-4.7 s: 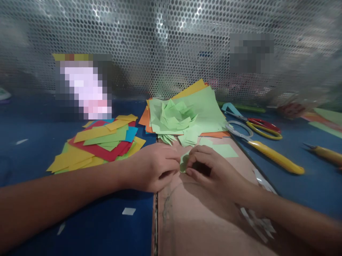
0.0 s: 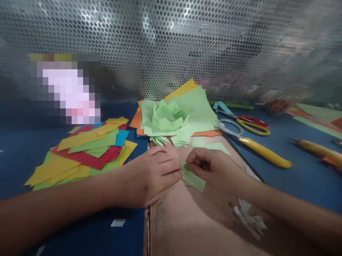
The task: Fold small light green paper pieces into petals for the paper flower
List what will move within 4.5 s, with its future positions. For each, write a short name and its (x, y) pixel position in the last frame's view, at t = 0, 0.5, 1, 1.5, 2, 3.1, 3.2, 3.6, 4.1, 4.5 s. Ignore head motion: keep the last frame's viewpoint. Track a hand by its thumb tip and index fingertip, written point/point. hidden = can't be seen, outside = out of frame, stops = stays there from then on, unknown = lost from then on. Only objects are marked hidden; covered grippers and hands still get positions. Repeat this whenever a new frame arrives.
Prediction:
small light green paper piece: (192, 178) (193, 178) (193, 177) (193, 178) (194, 178) (194, 176) (189, 171) (186, 165) (182, 164) (181, 164)
left hand: (174, 187)/(185, 177) (174, 187)/(184, 178) (177, 191)/(186, 179) (177, 190)/(184, 179) (177, 192)/(187, 179) (176, 197)/(189, 186) (176, 196)/(187, 185) (168, 190)/(182, 176) (169, 185)/(180, 177) (168, 182)/(180, 177)
right hand: (190, 166)/(193, 169) (188, 162)/(183, 165) (190, 164)/(186, 164) (192, 162)/(182, 168) (191, 161)/(182, 168) (192, 162)/(183, 165) (192, 163)/(185, 165) (187, 174)/(183, 166) (187, 168)/(189, 173) (188, 168)/(189, 173)

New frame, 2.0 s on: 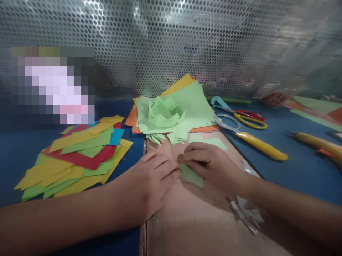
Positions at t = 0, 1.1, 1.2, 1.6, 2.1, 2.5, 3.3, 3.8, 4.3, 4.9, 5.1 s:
small light green paper piece: (190, 175) (191, 172) (185, 168) (183, 162) (178, 161) (178, 161) (178, 160) (178, 159) (178, 158) (182, 161) (182, 162)
left hand: (173, 190)/(183, 176) (172, 194)/(185, 182) (173, 193)/(183, 182) (164, 188)/(178, 173) (165, 183)/(176, 174) (164, 179)/(176, 174) (167, 180)/(176, 178) (169, 181)/(178, 179) (167, 181)/(176, 176) (167, 180)/(177, 178) (167, 182)/(177, 176)
right hand: (187, 158)/(179, 165) (188, 158)/(180, 162) (189, 160)/(181, 162) (183, 171)/(180, 163) (184, 164)/(186, 170) (185, 165)/(186, 169) (185, 165)/(187, 169) (184, 164)/(187, 169) (188, 166)/(179, 172) (200, 168)/(194, 181) (190, 157)/(177, 155)

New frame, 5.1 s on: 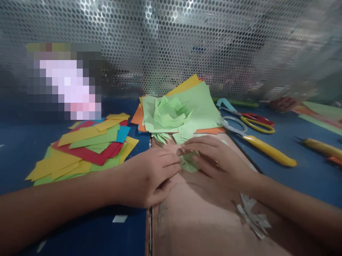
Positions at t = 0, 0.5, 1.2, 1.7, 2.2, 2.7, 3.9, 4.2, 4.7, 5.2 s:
small light green paper piece: (189, 162) (193, 173) (197, 178) (196, 180) stops
left hand: (173, 181)/(183, 176) (181, 191)/(190, 181) (178, 187)/(188, 181) (178, 186)/(188, 181) (176, 185)/(186, 181) (176, 185)/(187, 182) (179, 188)/(187, 180) (177, 187)/(183, 182) (177, 188)/(184, 183) (176, 185)/(184, 182)
right hand: (197, 158)/(183, 155) (195, 166)/(181, 156) (193, 161)/(189, 164) (194, 163)/(188, 167) (195, 165)/(188, 169) (195, 164)/(189, 167) (198, 167)/(192, 173) (200, 171)/(192, 177) (199, 175)/(191, 176) (199, 171)/(190, 173)

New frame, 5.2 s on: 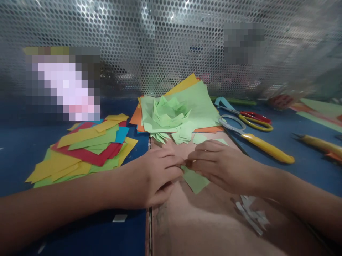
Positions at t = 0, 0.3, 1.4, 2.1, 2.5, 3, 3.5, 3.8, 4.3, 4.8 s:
right hand: (198, 169)/(189, 172) (201, 167)/(189, 168) (192, 164)/(194, 167) (192, 163)/(193, 167) (191, 164)/(188, 168) (191, 165)/(192, 171) (192, 169)/(190, 172) (196, 171)/(191, 173) (196, 175)/(190, 175) (194, 174)/(197, 180)

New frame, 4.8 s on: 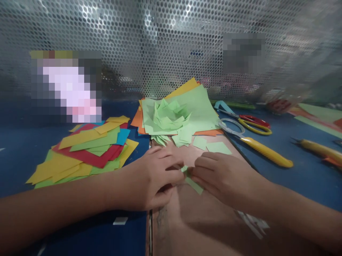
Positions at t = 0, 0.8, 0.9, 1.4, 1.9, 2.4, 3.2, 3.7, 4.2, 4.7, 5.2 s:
small light green paper piece: (192, 182) (188, 170) (191, 168) (188, 167) (188, 167) (190, 176) stops
left hand: (172, 186)/(182, 185) (175, 186)/(185, 183) (175, 186)/(188, 183) (172, 173)/(185, 174) (175, 181)/(183, 183) (175, 182)/(183, 175) (175, 178)/(176, 176) (176, 181)/(174, 179) (177, 176)/(178, 174) (174, 179)/(176, 175) (176, 176)/(179, 175)
right hand: (195, 177)/(197, 183) (201, 174)/(199, 171) (198, 176)/(190, 162) (195, 172)/(182, 159) (194, 172)/(184, 159) (190, 170)/(187, 168) (192, 168)/(189, 174) (192, 170)/(190, 173) (193, 174)/(185, 169) (194, 175)/(185, 171) (193, 177)/(184, 173)

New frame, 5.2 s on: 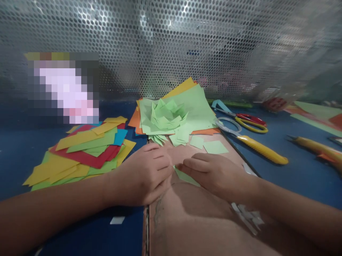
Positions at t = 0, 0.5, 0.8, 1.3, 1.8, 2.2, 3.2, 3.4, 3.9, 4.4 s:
small light green paper piece: (186, 176) (187, 177) (184, 176) (188, 175) (187, 173) (187, 173) (180, 167) (181, 164) (182, 160) (181, 161)
left hand: (173, 176)/(175, 174) (171, 174)/(175, 171) (171, 175)/(178, 170) (170, 177)/(173, 172) (171, 178)/(174, 172) (171, 178)/(172, 174) (173, 178)/(182, 177) (173, 180)/(183, 176) (171, 180)/(183, 177) (167, 179)/(182, 179)
right hand: (190, 176)/(181, 172) (189, 174)/(178, 172) (189, 176)/(183, 173) (202, 176)/(206, 180) (193, 163)/(187, 164) (198, 166)/(191, 169) (193, 168)/(182, 171) (192, 168)/(183, 172) (189, 166)/(187, 172) (190, 165)/(191, 170)

